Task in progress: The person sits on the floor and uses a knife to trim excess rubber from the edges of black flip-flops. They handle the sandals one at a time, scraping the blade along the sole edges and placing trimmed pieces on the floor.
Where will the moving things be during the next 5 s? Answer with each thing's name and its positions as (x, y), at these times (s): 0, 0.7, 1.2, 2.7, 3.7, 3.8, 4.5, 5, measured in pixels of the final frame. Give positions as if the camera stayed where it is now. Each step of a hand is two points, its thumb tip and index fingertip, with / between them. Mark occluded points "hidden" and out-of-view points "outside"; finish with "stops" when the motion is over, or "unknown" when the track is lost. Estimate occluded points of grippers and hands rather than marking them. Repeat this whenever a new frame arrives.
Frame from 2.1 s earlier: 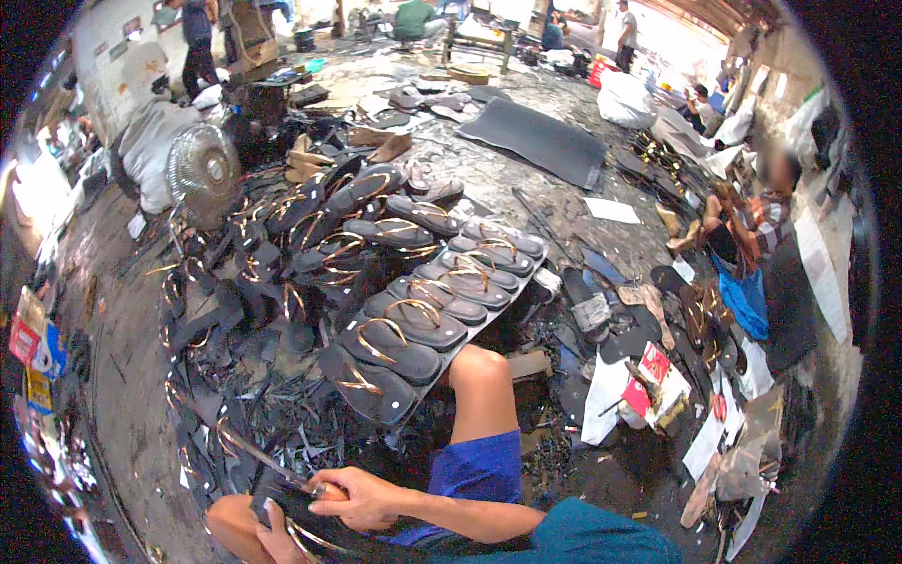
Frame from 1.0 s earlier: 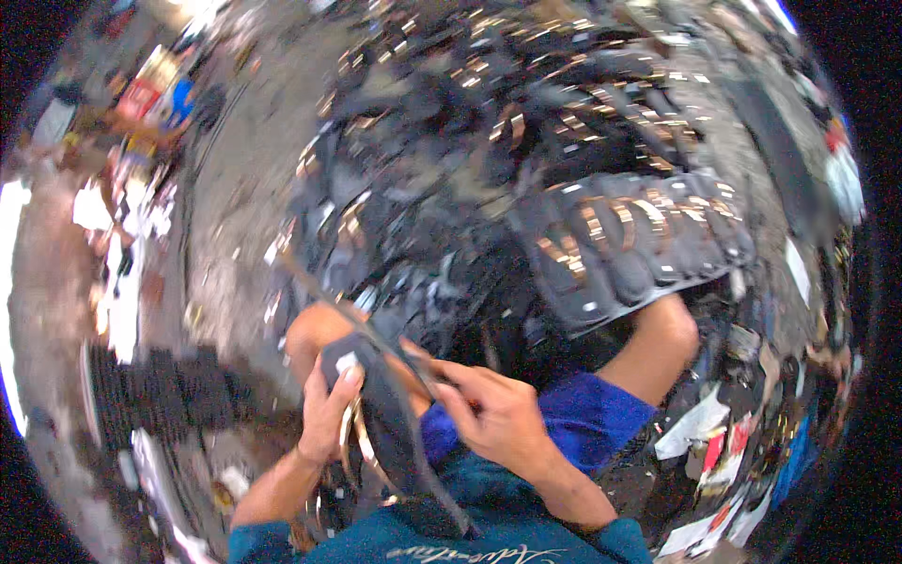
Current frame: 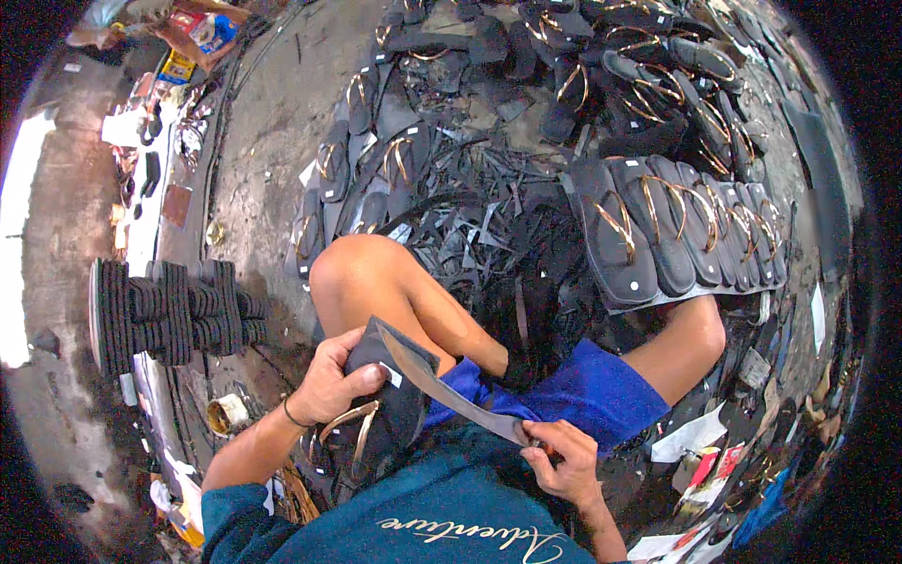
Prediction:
long curved knife: (458, 400) (398, 377) (601, 226) (472, 230) (480, 363) (463, 354) (497, 240) (567, 206)
black flip-flop with gold straps: (378, 409) (412, 435) (391, 168) (394, 329) (395, 402) (376, 387) (381, 223) (384, 272)
left hand: (384, 374)/(394, 342) (444, 443)/(458, 408) (429, 280)/(414, 238) (380, 277)/(391, 252) (452, 395)/(458, 375) (436, 380)/(435, 353) (430, 270)/(450, 215) (431, 294)/(462, 283)
right hand: (520, 450)/(526, 426) (505, 435)/(501, 406) (610, 347)/(608, 317) (513, 357)/(526, 322) (508, 401)/(509, 371) (492, 378)/(476, 339) (535, 350)/(575, 307) (580, 328)/(589, 300)

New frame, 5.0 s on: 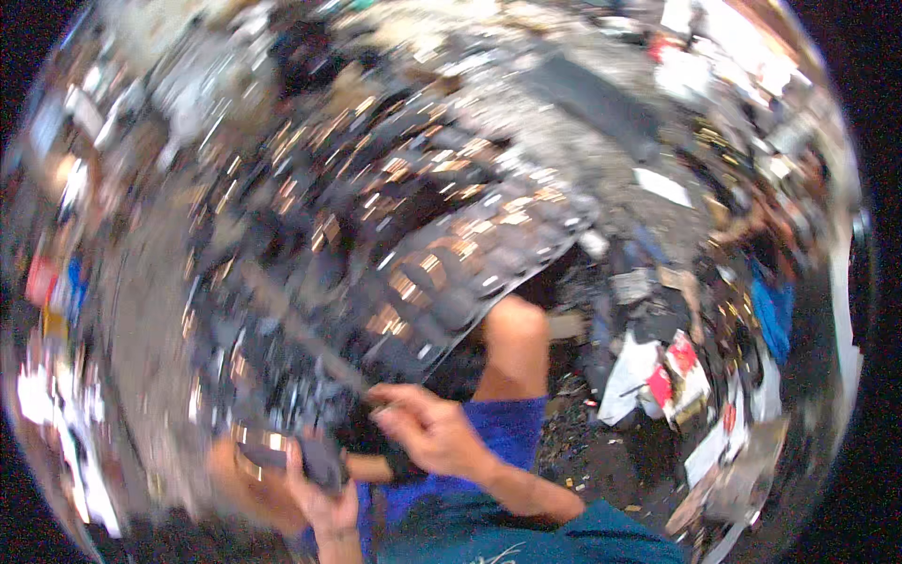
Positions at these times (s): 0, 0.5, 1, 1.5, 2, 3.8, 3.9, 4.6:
long curved knife: (317, 345) (391, 474) (320, 489) (479, 336) (467, 337) hidden hidden (312, 365)
black flip-flop with gold straps: (289, 455) (308, 458) (302, 476) (255, 201) stops
black flip-flop with gold straps: (399, 336) (399, 336) (399, 336) (396, 333) (394, 325) (351, 375) (349, 375) (221, 511)
black flip-flop with gold straps: (430, 300) (430, 300) (430, 300) (430, 300) (430, 300) (380, 335) (379, 335) (389, 340)
rubber sheet of black flip-flops: (479, 265) (479, 265) (479, 265) (479, 265) (479, 265) (462, 290) (461, 289) (463, 283)
left hand: (287, 449)/(305, 431) (293, 460)/(310, 446) (316, 500)/(328, 486) (368, 340)/(398, 329) (396, 357)/(410, 348) (357, 392)/(366, 385) (355, 393)/(364, 387) (184, 517)/(159, 504)
right hand: (384, 413)/(379, 391) (460, 498)/(454, 478) (381, 510)/(376, 492) (468, 409)/(477, 391) (460, 415)/(465, 391) (381, 376)/(381, 362) (373, 374)/(375, 360) (373, 422)/(365, 401)

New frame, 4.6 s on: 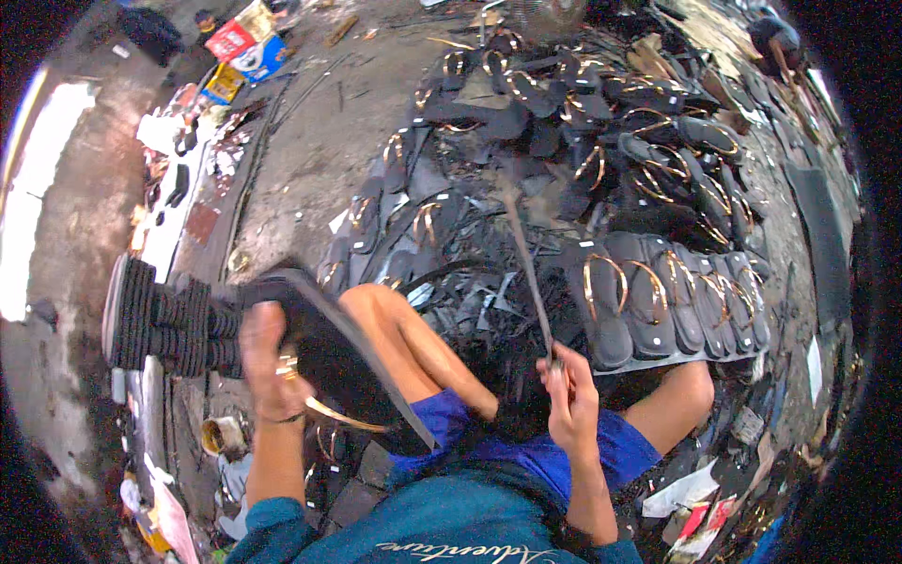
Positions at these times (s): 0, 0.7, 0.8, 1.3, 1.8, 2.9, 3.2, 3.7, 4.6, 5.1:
long curved knife: (533, 282) (429, 335) (439, 292) (475, 441) (420, 394) (523, 418) (490, 387) (470, 420) (487, 243) (459, 401)
black flip-flop with gold straps: (335, 364) (430, 411) (450, 425) (442, 448) (465, 469) (484, 363) (471, 377) (452, 376) (470, 410) (422, 423)
left hand: (284, 345)/(257, 310) (402, 356)/(411, 338) (427, 366)/(426, 338) (431, 426)/(433, 388) (458, 463)/(466, 435) (456, 361)/(479, 359) (448, 397)/(462, 384) (425, 408)/(438, 398) (438, 364)/(452, 346) (409, 358)/(423, 348)
right hand: (547, 374)/(553, 350) (494, 404)/(498, 378) (493, 360)/(494, 336) (547, 489)/(549, 468) (500, 454)/(496, 420) (549, 491)/(563, 472) (523, 450)/(529, 432) (516, 481)/(521, 460) (489, 367)/(497, 347) (512, 457)/(522, 430)

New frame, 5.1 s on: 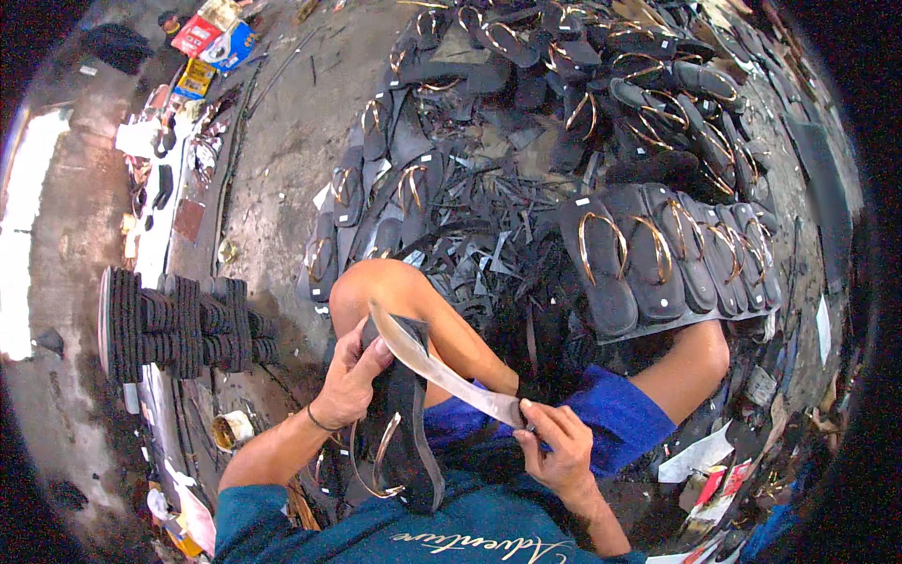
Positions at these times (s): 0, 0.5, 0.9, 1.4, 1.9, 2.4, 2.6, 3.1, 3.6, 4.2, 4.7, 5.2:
long curved knife: (451, 378) (404, 342) (642, 170) (531, 363) (489, 370) (590, 325) (672, 323) (595, 307) (589, 328) (572, 250) (557, 201) (600, 106)
black flip-flop with gold straps: (399, 416) (400, 423) (386, 161) (417, 268) (403, 313) (429, 162) (454, 131) (510, 66) stops
black flip-flop with gold straps: (603, 268) (603, 268) (603, 268) (603, 268) (603, 268) (603, 268) (603, 268) (566, 220) (573, 255) (578, 268) (533, 282) (467, 335)
rubber sheet of black flip-flops: (676, 258) (676, 258) (676, 258) (676, 258) (676, 258) (676, 258) (676, 258) (668, 247) (671, 257) (680, 263) (667, 274) (668, 263)
left hand: (387, 339)/(403, 325) (440, 386)/(448, 370) (378, 278)/(400, 260) (477, 296)/(494, 290) (449, 361)/(467, 352) (514, 248)/(508, 229) (580, 251)/(586, 251) (564, 226)/(576, 245) (576, 267)/(582, 286) (578, 278)/(592, 290) (513, 301)/(533, 323) (463, 346)/(472, 351)
right hand: (514, 433)/(522, 405) (503, 396)/(502, 368) (646, 329)/(641, 293) (561, 444)/(577, 422) (535, 451)/(551, 427) (593, 377)/(596, 353) (619, 398)/(631, 375) (577, 402)/(588, 386) (583, 350)/(590, 351) (556, 311)/(571, 292) (564, 249)/(561, 253) (543, 180)/(545, 183)

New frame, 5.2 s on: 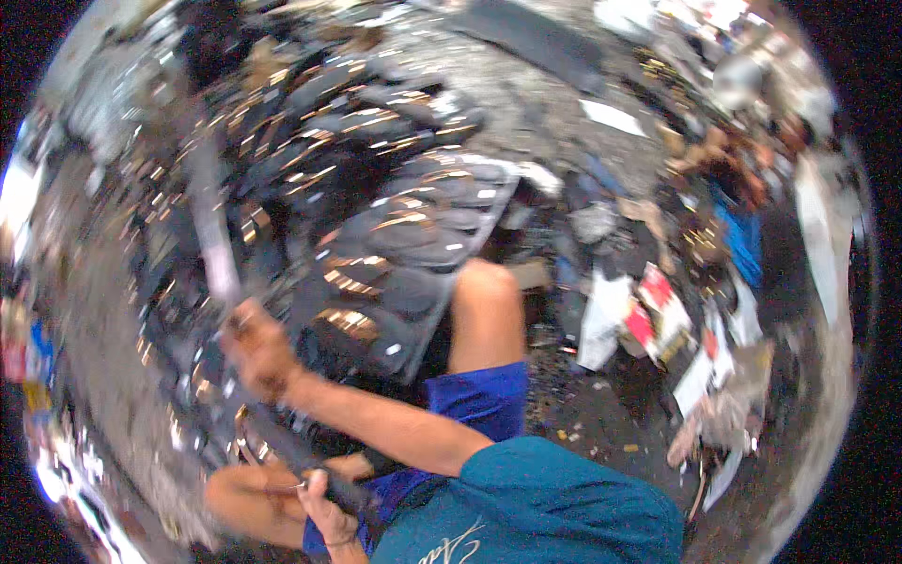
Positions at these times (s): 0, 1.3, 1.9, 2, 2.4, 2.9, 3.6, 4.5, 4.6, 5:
long curved knife: (216, 240) (235, 445) (293, 480) (325, 500) (252, 484) (304, 507) (351, 510) (332, 477) (316, 484) (240, 390)
black flip-flop with gold straps: (303, 462) (276, 485) (267, 524) (281, 529) (300, 535) (283, 557) (319, 560) (281, 484) (278, 487) (312, 490)
left hand: (310, 470)/(325, 464) (301, 507)/(332, 498) (198, 494)/(205, 480) (206, 496)/(215, 483) (245, 502)/(241, 486) (275, 532)/(257, 503) (344, 549)/(316, 514) (296, 496)/(303, 479) (293, 502)/(301, 483) (376, 525)/(339, 496)
right hand: (227, 334)/(233, 332) (311, 460)/(291, 434) (377, 488)/(357, 473) (407, 508)/(388, 493) (336, 490)/(321, 471) (394, 497)/(375, 480) (358, 513)/(311, 488) (413, 491)/(401, 472) (388, 494)/(376, 475) (309, 450)/(308, 428)

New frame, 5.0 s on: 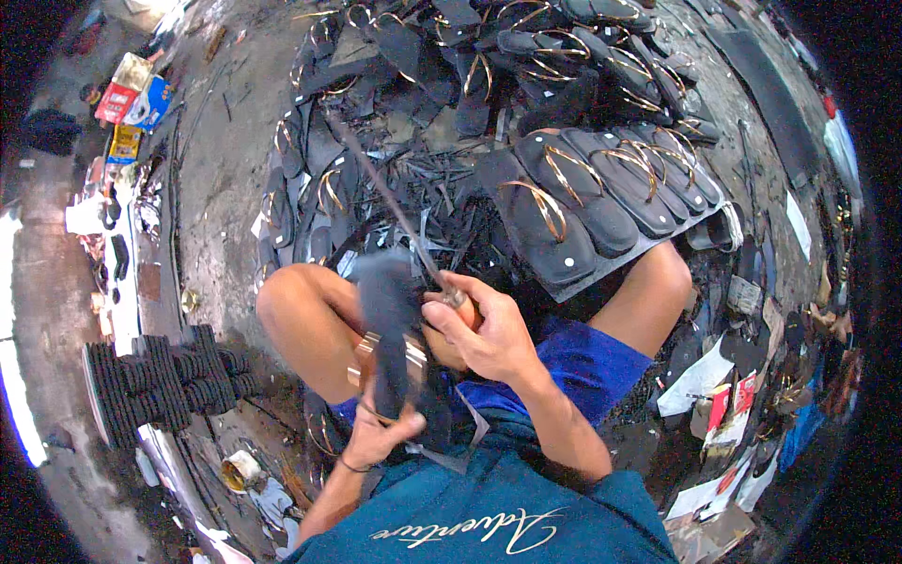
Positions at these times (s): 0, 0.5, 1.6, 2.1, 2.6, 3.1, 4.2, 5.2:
long curved knife: (397, 211) (399, 379) (262, 321) (348, 232) (450, 341) (411, 357) (516, 270) hidden
black flip-flop with gold straps: (390, 352) (348, 402) (343, 388) (361, 271) (361, 304) (370, 341) (402, 65) (402, 65)
rubber sheet of black flip-flops: (603, 200) (603, 200) (603, 200) (603, 200) (603, 200) (603, 200) (553, 182) (565, 195)
left hand: (424, 425)/(408, 375) (295, 327)/(313, 311) (360, 376)/(349, 341) (334, 294)/(368, 252) (362, 323)/(394, 309) (386, 369)/(400, 351) (440, 204)/(452, 204) (457, 255)/(473, 254)
right hand: (429, 313)/(438, 292) (473, 418)/(472, 390) (439, 374)/(396, 314) (467, 350)/(482, 308) (513, 410)/(518, 381) (468, 399)/(466, 373) (517, 356)/(530, 334) (514, 287)/(522, 286)

